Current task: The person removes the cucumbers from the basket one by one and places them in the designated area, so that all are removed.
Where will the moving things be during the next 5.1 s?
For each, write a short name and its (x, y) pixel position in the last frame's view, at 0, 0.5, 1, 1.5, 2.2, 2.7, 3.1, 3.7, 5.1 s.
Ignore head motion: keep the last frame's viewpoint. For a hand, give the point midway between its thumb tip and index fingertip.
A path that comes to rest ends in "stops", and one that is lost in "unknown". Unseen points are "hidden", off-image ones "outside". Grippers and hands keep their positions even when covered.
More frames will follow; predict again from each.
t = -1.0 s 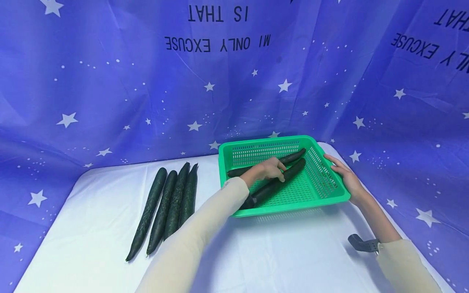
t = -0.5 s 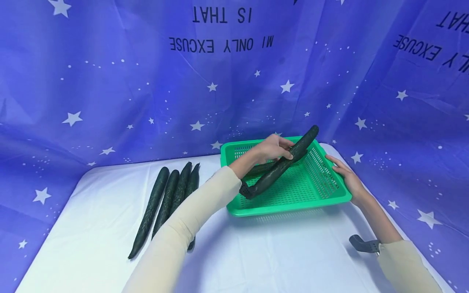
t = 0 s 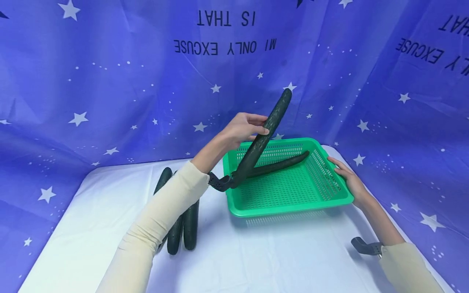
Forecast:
thick dark green cucumber: (262, 140) (212, 143) (167, 170) (142, 196) (139, 210) (140, 212) stops
left hand: (268, 125) (216, 128) (171, 155) (147, 177) (143, 193) (143, 196) (144, 198) (144, 177) (279, 151)

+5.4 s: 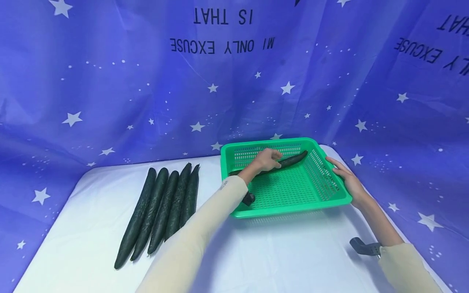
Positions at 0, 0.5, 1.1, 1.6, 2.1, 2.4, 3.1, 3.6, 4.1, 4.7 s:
slender dark green cucumber: (270, 167) (269, 167) (271, 164) (272, 145) (251, 136) (220, 139) (155, 159) (119, 191) (119, 210) (125, 216)
left hand: (281, 160) (273, 165) (274, 162) (279, 143) (258, 130) (230, 130) (161, 150) (123, 179) (122, 195) (129, 200)

